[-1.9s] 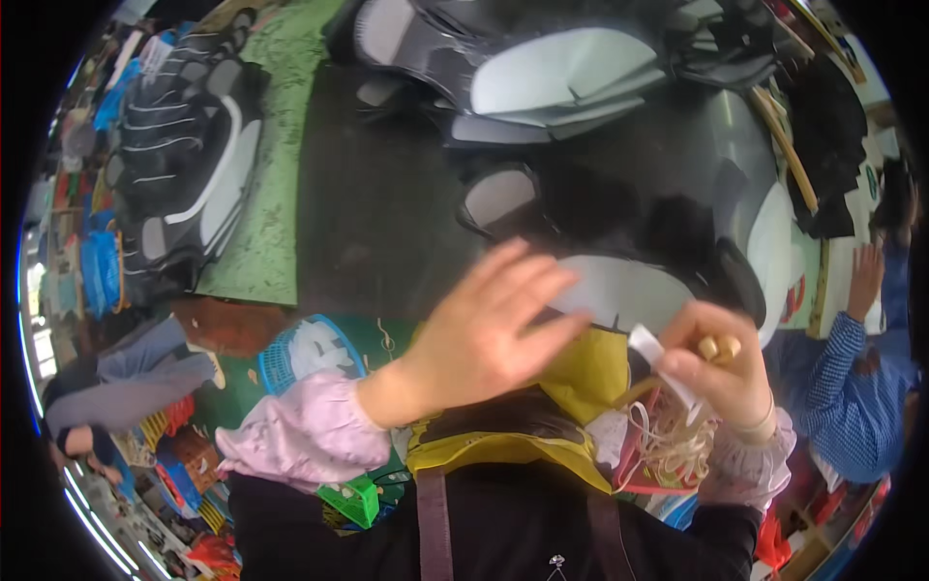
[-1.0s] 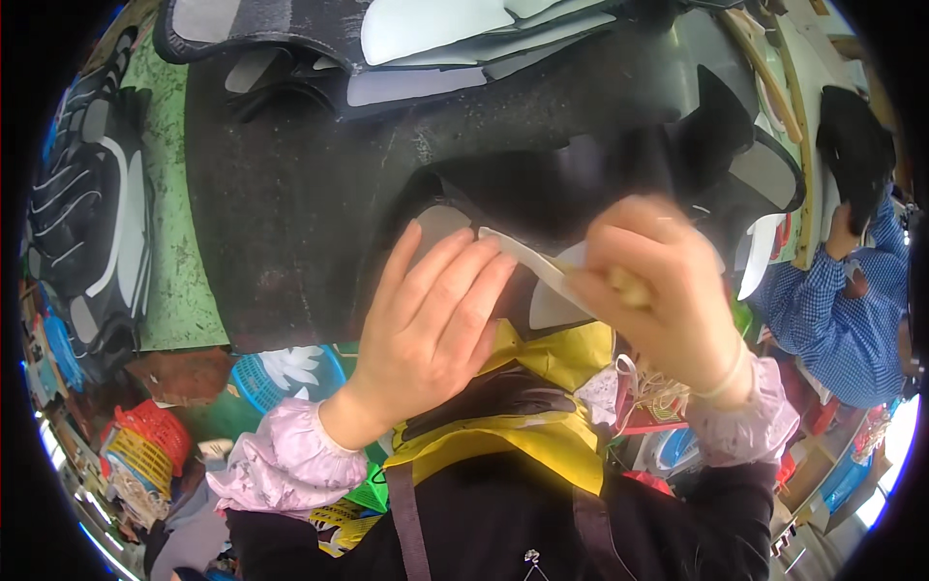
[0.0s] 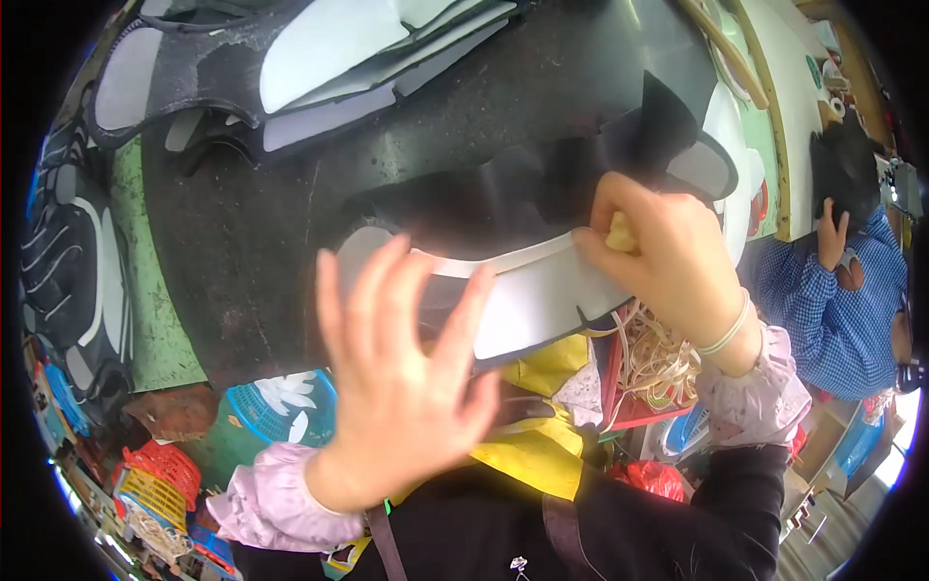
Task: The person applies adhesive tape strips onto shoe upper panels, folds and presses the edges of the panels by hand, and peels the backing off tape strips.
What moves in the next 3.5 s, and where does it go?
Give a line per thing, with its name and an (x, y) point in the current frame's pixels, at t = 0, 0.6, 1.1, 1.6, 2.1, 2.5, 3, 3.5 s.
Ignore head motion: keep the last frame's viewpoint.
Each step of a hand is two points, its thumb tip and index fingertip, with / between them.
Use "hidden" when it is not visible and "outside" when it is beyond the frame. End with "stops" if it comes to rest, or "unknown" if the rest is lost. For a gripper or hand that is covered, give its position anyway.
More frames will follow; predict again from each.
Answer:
black and grey shoe upper panel: (530, 244) (527, 243) (529, 238) (523, 237) (507, 238) (299, 274) (69, 282) (69, 282)
black and grey shoe upper panel: (305, 41) (305, 41) (305, 41) (305, 41) (305, 41) (305, 41) (305, 41) outside
white adhesive tape with tan backing: (544, 250) (599, 238) (632, 234) (633, 215) (628, 204) (726, 233) (657, 263) (655, 321)
left hand: (458, 377)/(487, 272) (556, 358)/(597, 268) (553, 325)/(603, 262) (575, 313)/(622, 237) (572, 288)/(612, 226) (318, 355)/(311, 284) (219, 128)/(223, 13) (221, 46)/(229, 16)
right hand: (588, 236)/(607, 223) (614, 242)/(632, 234) (659, 238)/(681, 212) (659, 204)/(666, 188) (642, 188)/(653, 167) (727, 188)/(723, 181) (660, 253)/(629, 215) (657, 322)/(637, 224)

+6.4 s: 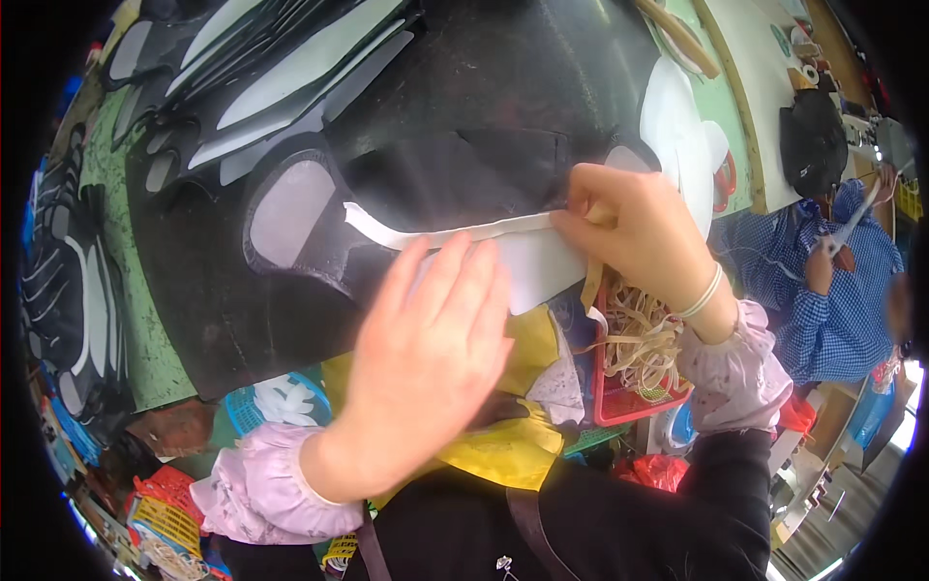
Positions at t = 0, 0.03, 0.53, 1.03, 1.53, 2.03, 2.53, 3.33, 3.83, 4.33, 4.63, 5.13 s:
black and grey shoe upper panel: (457, 225) (457, 224) (456, 227) (454, 228) (454, 228) (461, 213) (244, 305) (71, 280) stops
white adhesive tape with tan backing: (515, 224) (515, 223) (559, 218) (570, 199) (586, 187) (634, 181) (513, 283) (534, 282) (438, 166) (522, 241) (725, 267) (829, 226)
left hand: (470, 348)/(507, 266) (483, 345)/(518, 262) (490, 330)/(535, 249) (517, 287)/(559, 216) (525, 274)/(566, 204) (516, 267)/(551, 210) (274, 370)/(283, 314) (209, 63)/outside (354, 206)/(446, 188) unknown
right hand: (557, 224)/(582, 212) (555, 223)/(581, 211) (589, 220)/(624, 186) (596, 193)/(605, 179) (602, 166)/(605, 157) (606, 157)/(605, 150) (498, 271)/(487, 268) (540, 278)/(485, 243) (408, 116)/outside (575, 338)/(573, 288) (722, 351)/(719, 329) (762, 356)/(775, 319)

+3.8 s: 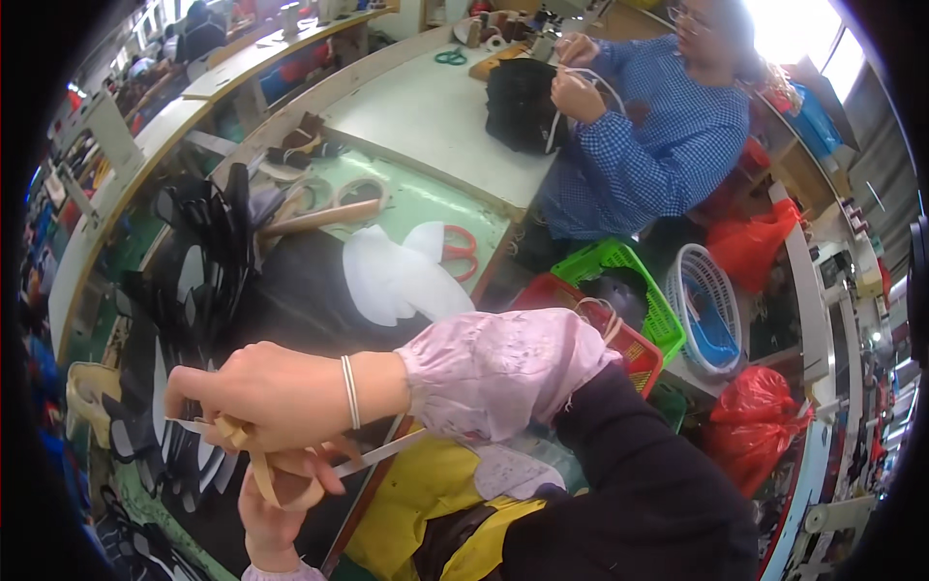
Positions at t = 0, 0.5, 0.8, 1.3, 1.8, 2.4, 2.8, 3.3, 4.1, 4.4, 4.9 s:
black and grey shoe upper panel: (155, 417) (155, 417) (155, 417) (155, 417) (155, 417) (155, 417) (155, 417) (155, 417) (155, 417) (155, 417) (149, 396)
white adhesive tape with tan backing: (261, 443) (309, 446) (364, 386) (384, 285) (463, 310) (471, 323) (518, 313) (330, 341) (402, 303) (579, 328) (507, 361)
left hand: (253, 473)/(283, 442) (141, 454)/(150, 453) (67, 406)/(65, 358) (148, 231)/(214, 160) (149, 228)/(213, 169) (212, 257)/(251, 227) (112, 291)/(119, 255) (199, 351)/(232, 336) (412, 407)/(425, 349) (446, 469)/(452, 433) (162, 403)/(148, 378)
right hand: (233, 440)/(187, 399) (453, 446)/(427, 420) (599, 329)/(585, 318) (599, 312)/(585, 275) (562, 331)/(533, 330) (625, 289)/(633, 272) (747, 235)/(723, 233) (653, 307)/(659, 306) (456, 313)/(425, 291) (719, 116)/(717, 128) (486, 349)/(492, 368)

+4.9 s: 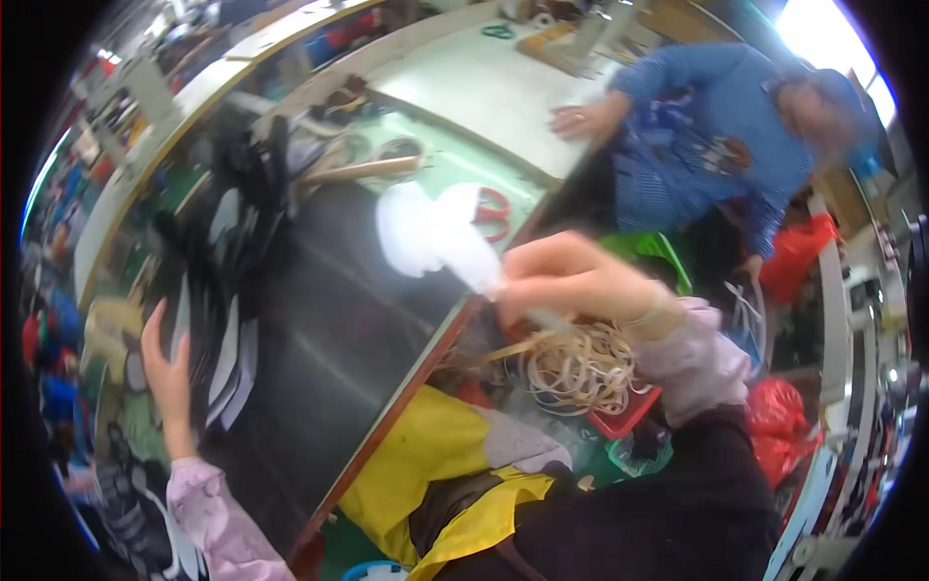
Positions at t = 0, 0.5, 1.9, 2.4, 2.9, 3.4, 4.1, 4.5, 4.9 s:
black and grey shoe upper panel: (171, 327) (114, 303) (289, 416) (300, 417) (315, 409) (292, 413) (335, 395) (313, 394) (332, 386)
white adhesive tape with tan backing: (530, 312) (461, 307) (334, 437) (343, 434) (364, 426) (359, 410) (382, 371) (383, 370) (405, 344)
left hand: (183, 334)/(172, 309) (123, 359)/(114, 349) (343, 475)/(327, 452) (347, 479)/(334, 442) (351, 485)/(343, 438) (347, 479)/(351, 431) (383, 457)/(380, 412) (403, 458)/(382, 402) (417, 426)/(403, 374)
right hand: (510, 296)/(514, 318) (456, 313)/(472, 341) (351, 428)/(359, 424) (356, 396)/(372, 389) (388, 428)/(380, 406) (378, 384)/(382, 366) (405, 354)/(403, 334) (403, 347)/(410, 333) (433, 322)/(434, 307)

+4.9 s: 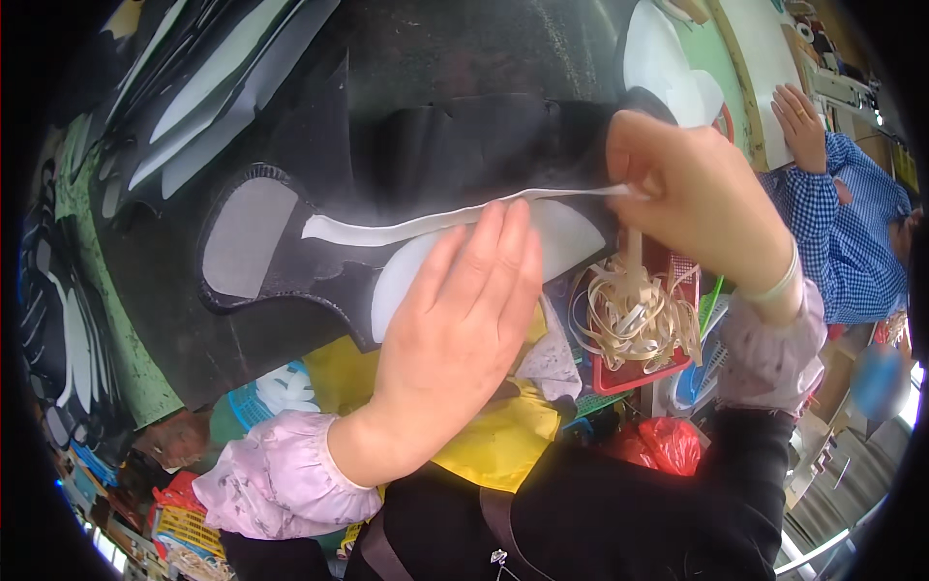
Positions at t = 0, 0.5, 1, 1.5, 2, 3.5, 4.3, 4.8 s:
black and grey shoe upper panel: (436, 211) (440, 215) (444, 213) (460, 212) (433, 210) (56, 359) (58, 359) hidden
stack of black shoe upper panels: (91, 341) (91, 341) (91, 341) (91, 341) (91, 341) (91, 341) (78, 325) hidden
white adhesive tape with tan backing: (552, 192) (567, 182) (572, 184) (577, 163) (536, 140) (444, 358) (462, 362) (462, 362)
left hand: (485, 305)/(524, 232) (504, 284)/(542, 202) (500, 287)/(540, 214) (512, 262)/(561, 181) (462, 245)/(527, 172) (149, 121)/(135, 65) (114, 343)/(95, 309) unknown
right hand: (612, 196)/(626, 178) (627, 177)/(629, 167) (634, 171)/(638, 166) (615, 147)/(620, 137) (591, 105)/(593, 96) (439, 369)/(443, 355) (99, 317)/(113, 309) (107, 210)/(88, 201)

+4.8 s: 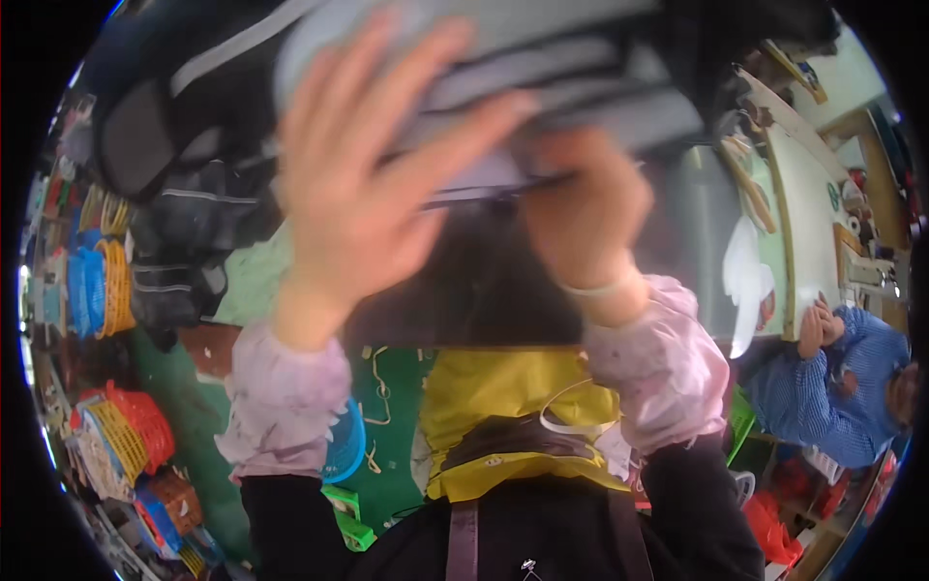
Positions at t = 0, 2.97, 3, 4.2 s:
stack of black shoe upper panels: (436, 94) (578, 289) (574, 293) (593, 301)
left hand: (418, 175)/(478, 93) (482, 245)/(509, 190) (476, 249)/(502, 199) (515, 325)/(522, 253)
right hand: (502, 167)/(506, 150) (578, 320)/(561, 283) (579, 324)/(560, 286) (548, 343)/(542, 314)

